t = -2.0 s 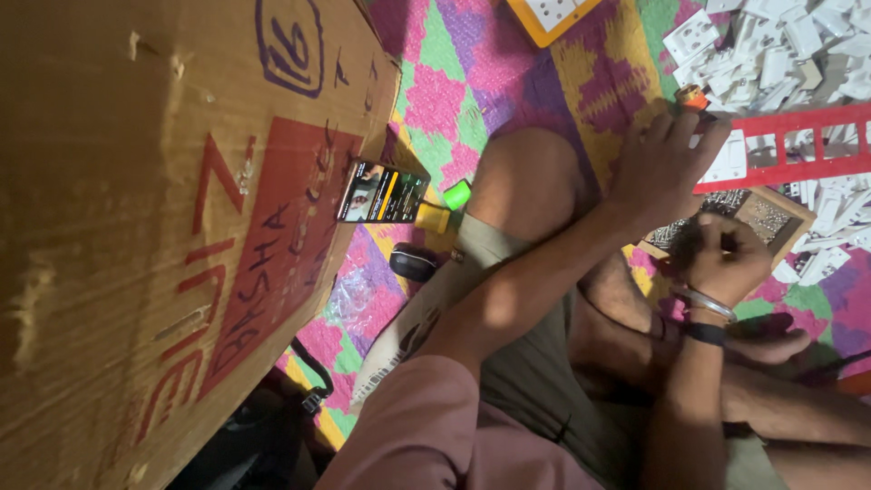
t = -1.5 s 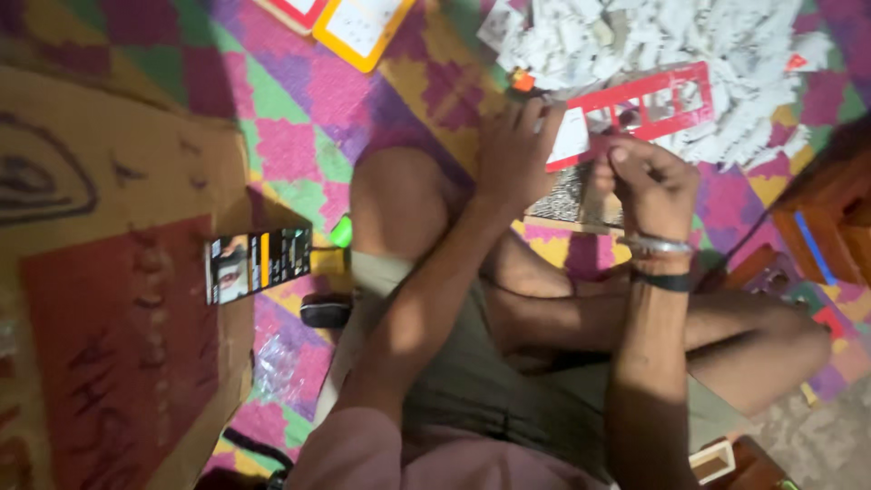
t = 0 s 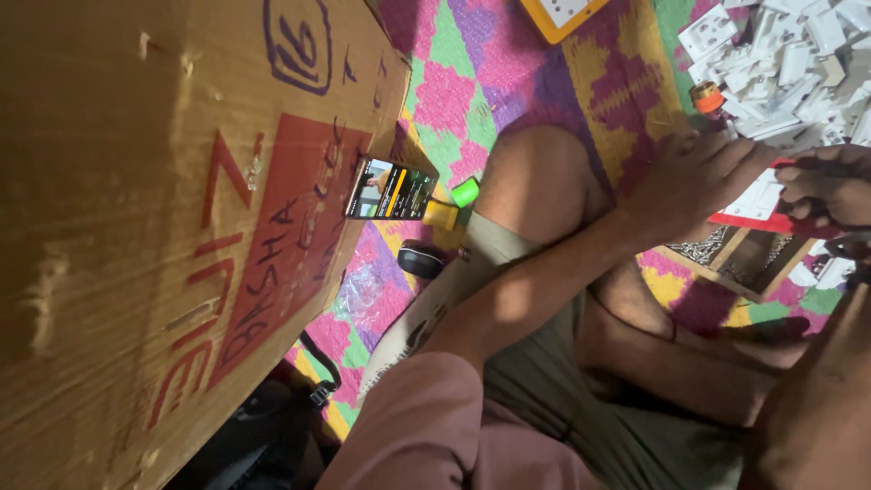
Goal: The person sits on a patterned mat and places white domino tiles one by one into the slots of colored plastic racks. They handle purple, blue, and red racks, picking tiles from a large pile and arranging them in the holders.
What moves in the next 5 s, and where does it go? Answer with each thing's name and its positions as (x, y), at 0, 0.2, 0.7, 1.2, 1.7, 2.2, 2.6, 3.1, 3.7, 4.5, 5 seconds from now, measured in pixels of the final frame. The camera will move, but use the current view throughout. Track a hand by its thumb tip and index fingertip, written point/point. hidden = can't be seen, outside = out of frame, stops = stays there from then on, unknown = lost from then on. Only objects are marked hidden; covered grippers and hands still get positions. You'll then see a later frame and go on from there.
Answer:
long red slotted rack: (806, 201) (804, 207) (817, 176) (804, 234) (729, 213) (724, 208) (723, 206) (715, 200) (743, 206) (738, 204) (754, 199)
left hand: (702, 213)/(772, 148) (714, 202)/(769, 149) (692, 198)/(737, 138) (711, 267)/(718, 200) (658, 217)/(655, 209) (653, 211)/(652, 207) (648, 211)/(648, 208) (643, 213)/(645, 204) (672, 221)/(671, 214) (673, 224)/(674, 217) (670, 216)/(676, 211)
right hand: (772, 169)/(774, 175) (766, 173)/(771, 187) (859, 178)/(850, 197) (751, 254)/(727, 273) (705, 240)/(688, 236) (707, 234)/(687, 233) (708, 235)/(684, 240) (700, 236)/(688, 247) (724, 232)/(708, 237) (725, 230)/(709, 241) (736, 231)/(722, 228)

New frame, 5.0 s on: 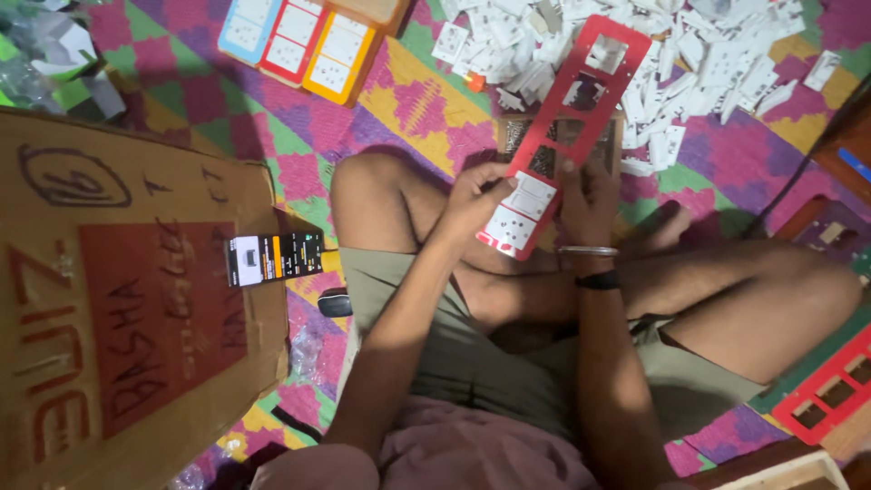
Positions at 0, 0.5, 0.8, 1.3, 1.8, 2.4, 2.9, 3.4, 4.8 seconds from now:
long red slotted rack: (565, 135) (593, 116) (529, 79) (533, 82) (537, 81) (573, 124) (571, 134) (572, 135) (571, 128)
left hand: (515, 179)/(520, 173) (529, 191)/(516, 139) (499, 157)/(472, 90) (497, 161)/(464, 95) (494, 163)/(469, 100) (521, 194)/(504, 121) (527, 202)/(517, 131) (534, 205)/(518, 132) (503, 163)/(510, 156)
right hand: (569, 165)/(563, 168) (581, 142)/(573, 138) (557, 151)/(555, 143) (537, 171)/(540, 163) (544, 164)/(541, 153) (541, 153)/(539, 148) (536, 157)/(536, 151) (534, 155)/(534, 151) (566, 154)/(562, 173)

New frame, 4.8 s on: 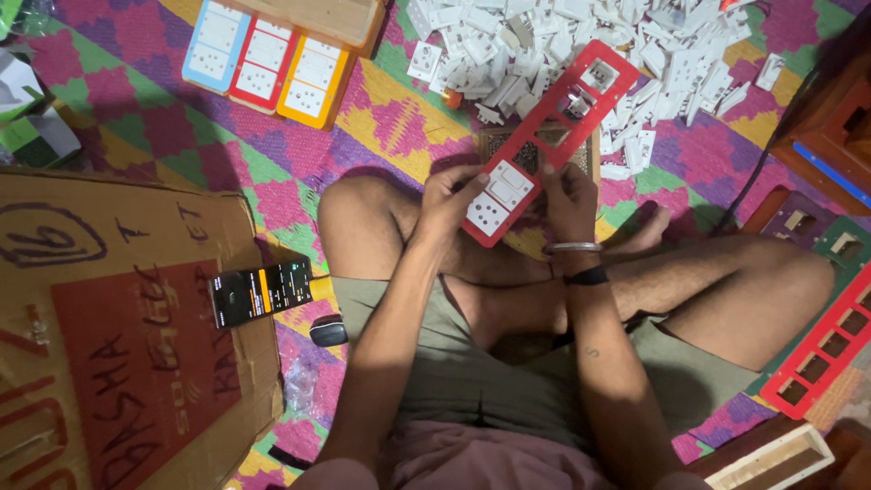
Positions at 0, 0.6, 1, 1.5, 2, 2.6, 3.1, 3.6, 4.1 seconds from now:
long red slotted rack: (550, 140) (553, 139) (568, 141) (572, 126) (503, 113) (530, 115) (531, 123) (528, 122) (507, 117)
left hand: (487, 177)/(493, 170) (491, 173)/(492, 160) (536, 236)/(551, 180) (517, 194)/(525, 156) (438, 166)/(482, 152) (455, 168)/(489, 164) (463, 171)/(500, 164) (462, 172)/(498, 164) (448, 165)/(487, 160)
right hand: (547, 165)/(544, 184) (548, 166)/(544, 181) (573, 159)/(568, 179) (584, 149)/(573, 164) (552, 188)/(546, 185) (540, 167)/(538, 165) (530, 167)/(529, 168) (528, 167)/(525, 168) (516, 197)/(511, 166)

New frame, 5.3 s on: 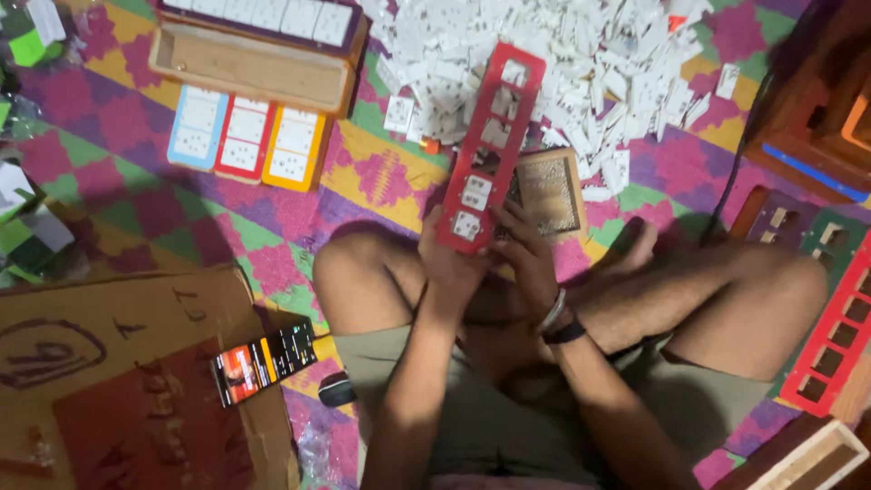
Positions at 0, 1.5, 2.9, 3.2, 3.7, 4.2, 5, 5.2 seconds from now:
left hand: (437, 207)/(477, 194) (440, 202)/(465, 196) (454, 204)/(479, 198) (447, 205)/(473, 200) (429, 198)/(462, 184) stops
right hand: (504, 237)/(501, 196) (539, 192)/(535, 188) (499, 208)/(504, 208) (509, 193)/(509, 212) (502, 235)/(493, 194) (496, 235)/(488, 201) (532, 194)/(533, 195) (535, 193)/(535, 193)

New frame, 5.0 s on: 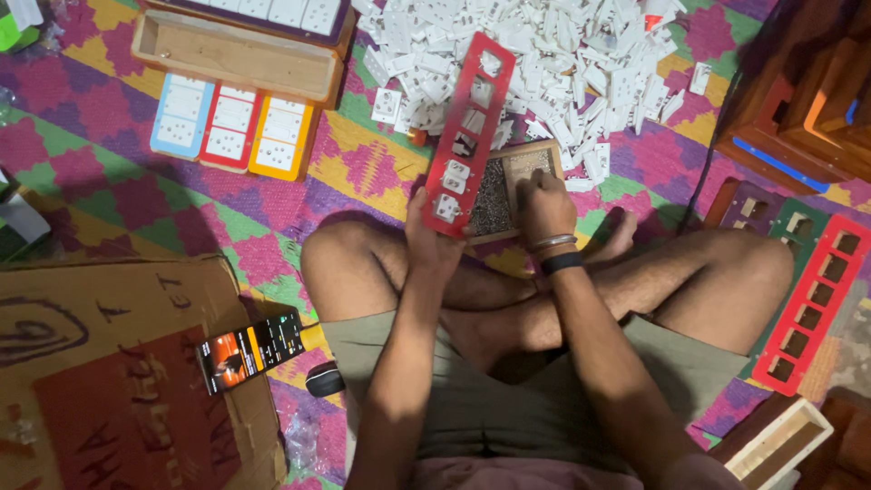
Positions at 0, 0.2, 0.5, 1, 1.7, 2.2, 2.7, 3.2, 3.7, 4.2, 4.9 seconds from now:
long red slotted rack: (467, 139) (477, 141) (505, 148) (525, 157) (527, 161) (532, 166) (507, 153) (489, 144) (514, 153) stops
left hand: (420, 186)/(447, 179) (428, 185)/(451, 180) (451, 187)/(471, 188) (472, 202)/(490, 191) (479, 204)/(496, 187) (483, 208)/(501, 186) (448, 194)/(470, 194) (431, 189)/(453, 188) (460, 197)/(467, 193) (470, 202)/(477, 198) (476, 197)/(481, 192)
right hand: (518, 184)/(519, 186) (521, 184)/(521, 184) (519, 178)/(518, 173) (510, 184)/(506, 178) (512, 181)/(514, 181) (513, 177)/(533, 175) (558, 164)/(556, 161) (520, 183)/(516, 179) (499, 194)/(500, 184) (494, 197)/(495, 187) (492, 193)/(499, 189)

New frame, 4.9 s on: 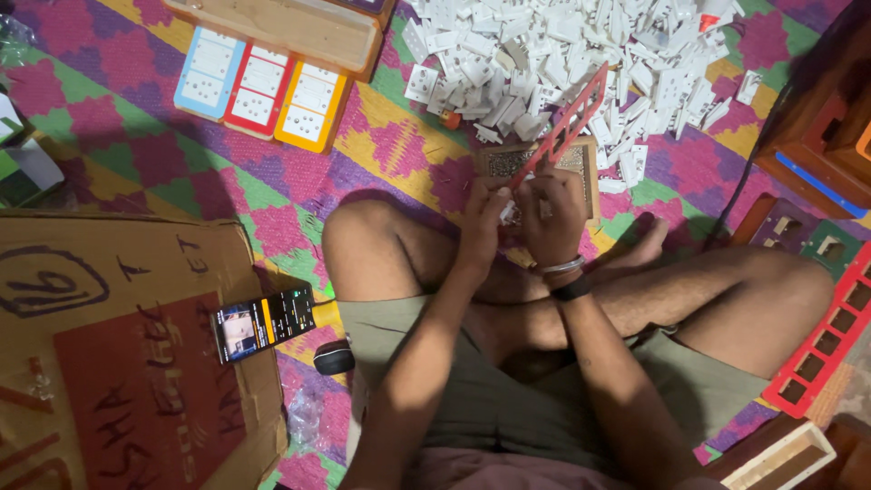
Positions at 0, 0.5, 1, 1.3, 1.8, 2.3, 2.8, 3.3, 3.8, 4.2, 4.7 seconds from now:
long red slotted rack: (547, 147) (546, 149) (548, 147) (545, 147) (552, 147) (551, 147) (560, 146) (587, 159) (454, 81) (506, 88) (558, 147)
left hand: (505, 187)/(509, 183) (501, 193)/(505, 188) (502, 195)/(507, 191) (501, 193)/(506, 189) (507, 196)/(513, 192) (508, 199)/(516, 193) (510, 202)/(517, 196) (538, 241)/(536, 204) (447, 152)/(410, 120) (482, 156)/(438, 114) (503, 189)/(493, 133)
right hand: (523, 184)/(531, 181) (521, 190)/(531, 184) (531, 180)/(534, 181) (522, 189)/(531, 184) (537, 174)/(543, 175) (533, 177)/(550, 176) (535, 181)/(557, 174) (595, 165)/(581, 167) (594, 148)/(593, 141) (657, 92)/(686, 87) (535, 171)/(571, 151)

